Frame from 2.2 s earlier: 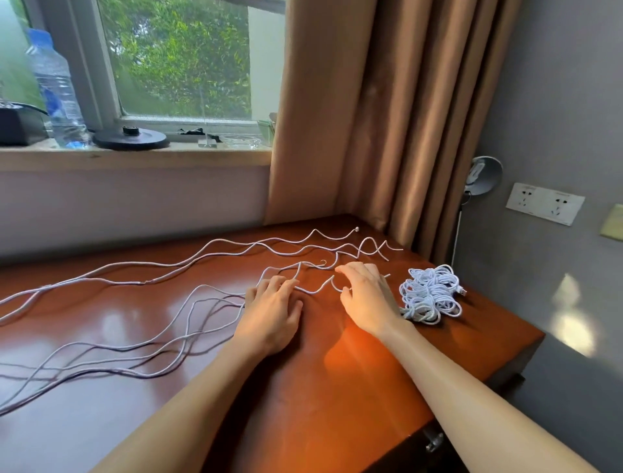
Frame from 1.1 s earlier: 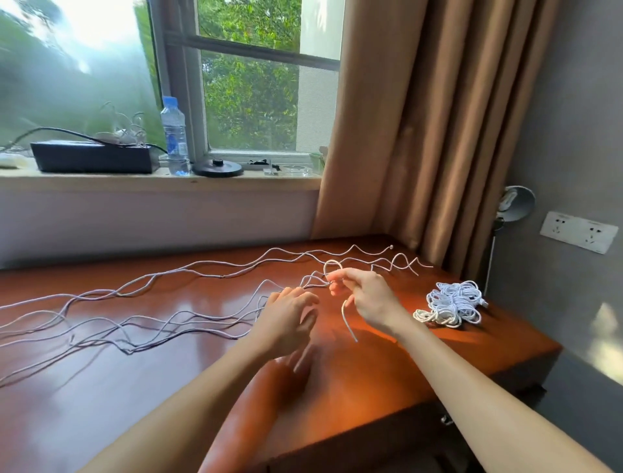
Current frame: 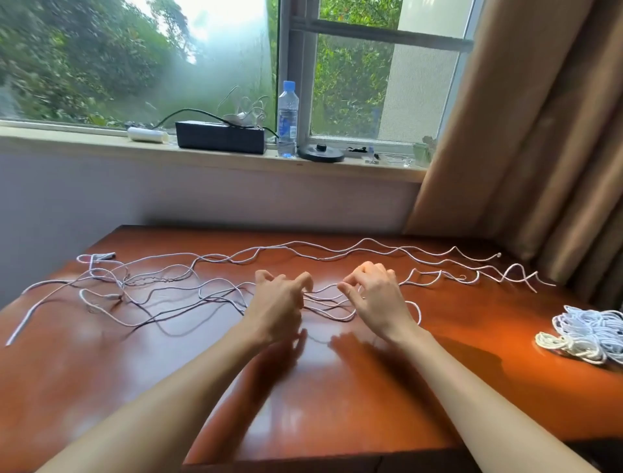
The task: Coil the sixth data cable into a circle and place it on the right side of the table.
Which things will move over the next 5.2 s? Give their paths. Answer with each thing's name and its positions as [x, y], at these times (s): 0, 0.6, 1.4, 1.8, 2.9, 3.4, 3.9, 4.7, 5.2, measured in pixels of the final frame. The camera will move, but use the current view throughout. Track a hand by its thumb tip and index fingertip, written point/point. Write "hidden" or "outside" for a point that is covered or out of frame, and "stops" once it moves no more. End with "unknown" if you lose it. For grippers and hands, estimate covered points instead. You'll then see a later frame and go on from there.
white data cable: [316, 293] [303, 271] [296, 270] [285, 278] [272, 312] [292, 296] [298, 282] [287, 266] [281, 286]
left hand: [285, 306]/[310, 287] [291, 274]/[284, 284] [282, 258]/[265, 282] [253, 248]/[259, 270] [245, 244]/[266, 238] [279, 264]/[293, 266] [291, 281]/[291, 283] [281, 267]/[294, 300] [241, 254]/[260, 253]
right hand: [340, 284]/[346, 289] [309, 266]/[310, 267] [311, 277]/[310, 279] [310, 279]/[307, 279] [285, 312]/[280, 307] [307, 287]/[308, 286] [314, 277]/[312, 277] [313, 275]/[313, 277] [306, 287]/[316, 293]

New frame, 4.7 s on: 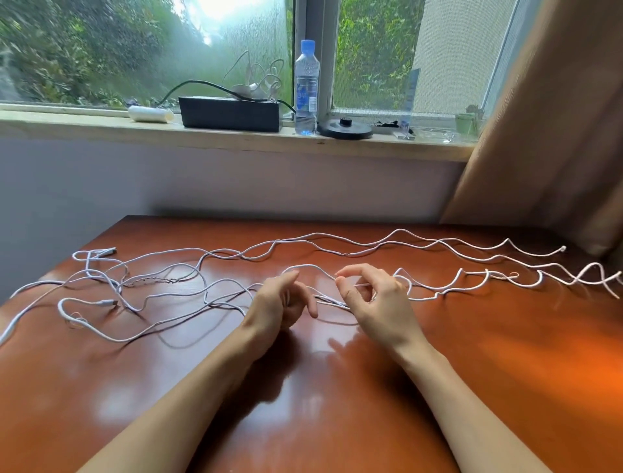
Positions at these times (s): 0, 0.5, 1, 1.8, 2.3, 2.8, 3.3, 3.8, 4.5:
white data cable: [307, 265] [300, 287] [285, 314] [310, 287] [289, 280] [300, 270] [268, 282] [257, 267] [251, 268]
left hand: [299, 271]/[316, 313] [251, 254]/[273, 254] [261, 251]/[281, 248] [296, 266]/[311, 275] [313, 283]/[303, 305] [307, 274]/[313, 321] [276, 259]/[283, 291] [258, 249]/[279, 243] [265, 248]/[289, 246]
right hand: [340, 280]/[339, 282] [331, 294]/[342, 301] [305, 324]/[310, 327] [335, 277]/[357, 279] [345, 270]/[351, 265] [336, 275]/[363, 305] [348, 273]/[349, 284] [337, 287]/[342, 299] [326, 298]/[316, 290]

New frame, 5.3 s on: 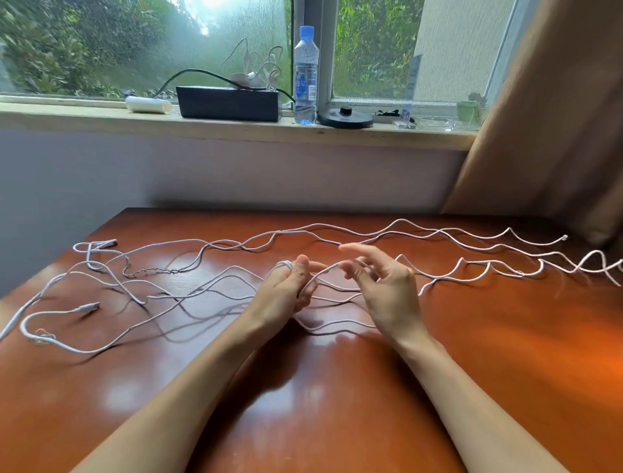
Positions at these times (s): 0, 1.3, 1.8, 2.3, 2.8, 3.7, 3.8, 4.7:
white data cable: [284, 265] [288, 282] [258, 260] [254, 257] [250, 255] [277, 260] [281, 263] [288, 271]
left hand: [305, 253]/[329, 269] [299, 261]/[315, 302] [256, 237]/[278, 244] [260, 239]/[272, 224] [268, 245]/[271, 230] [306, 278]/[311, 240] [310, 284]/[314, 245] [318, 272]/[312, 294]
right hand: [343, 263]/[343, 247] [344, 267]/[343, 267] [342, 268]/[340, 273] [326, 285]/[333, 287] [326, 283]/[322, 276] [344, 268]/[336, 253] [350, 265]/[339, 248] [344, 260]/[361, 270]

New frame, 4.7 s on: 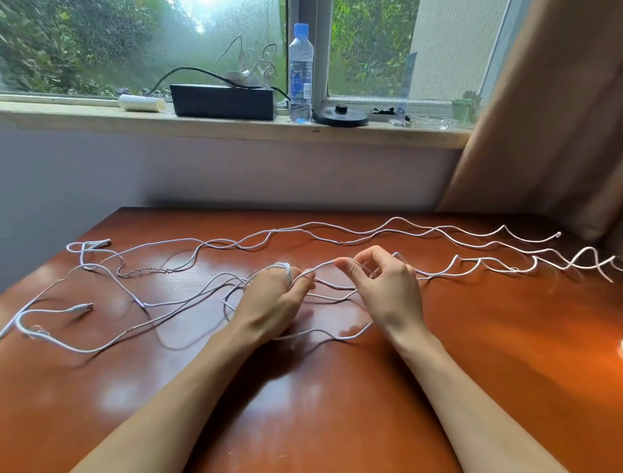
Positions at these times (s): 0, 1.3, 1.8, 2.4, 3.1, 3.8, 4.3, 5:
white data cable: [283, 269] [258, 267] [241, 257] [239, 253] [262, 260] [272, 265] [282, 269] [292, 272]
left hand: [313, 270]/[307, 292] [257, 248]/[277, 270] [221, 234]/[266, 232] [258, 239]/[277, 238] [299, 259]/[300, 263] [301, 268]/[296, 292] [302, 277]/[315, 301] [308, 272]/[319, 316]
right hand: [339, 258]/[356, 268] [349, 259]/[347, 263] [319, 287]/[324, 290] [334, 266]/[329, 254] [342, 261]/[337, 253] [349, 250]/[344, 259] [361, 247]/[362, 241] [355, 253]/[353, 260]

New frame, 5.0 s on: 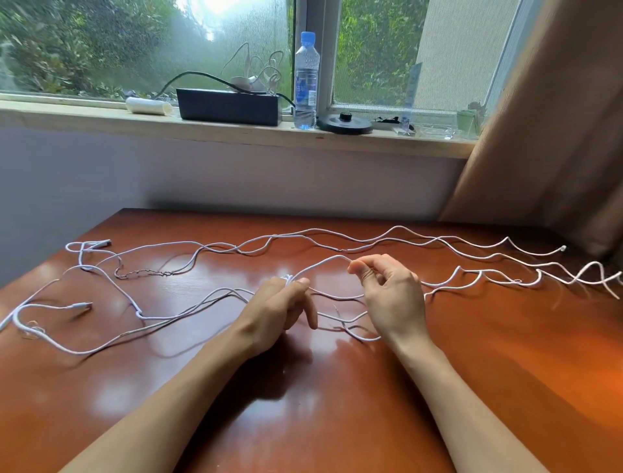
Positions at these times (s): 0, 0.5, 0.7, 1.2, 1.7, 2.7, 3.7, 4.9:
white data cable: [290, 279] [271, 280] [252, 271] [258, 264] [250, 259] [286, 287] [301, 305] [302, 303]
left hand: [306, 279]/[316, 324] [281, 257]/[289, 296] [260, 248]/[270, 272] [266, 245]/[282, 235] [271, 248]/[290, 247] [271, 250]/[327, 307] [291, 254]/[327, 344] [277, 248]/[321, 326]
right hand: [355, 261]/[353, 268] [350, 272]/[357, 269] [336, 284]/[344, 285] [312, 308]/[320, 306] [327, 294]/[311, 288] [321, 285]/[319, 273] [312, 291]/[305, 290] [317, 296]/[319, 299]

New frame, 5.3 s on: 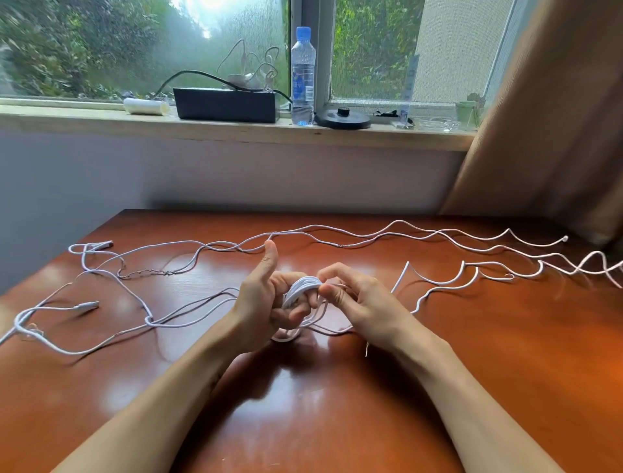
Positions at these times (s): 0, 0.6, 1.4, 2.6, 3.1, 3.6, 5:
white data cable: [303, 290] [310, 290] [324, 267] [330, 282] [301, 259] [290, 257] [346, 299]
left hand: [274, 242]/[317, 307] [295, 269]/[317, 275] [316, 271]/[318, 279] [312, 278]/[319, 276] [289, 254]/[296, 255] [279, 255]/[285, 262] [328, 286]/[338, 293]
right hand: [316, 283]/[314, 283] [323, 273]/[320, 283] [345, 253]/[340, 266] [360, 253]/[362, 252] [327, 285]/[327, 285] [317, 302]/[310, 295] [365, 252]/[356, 265]

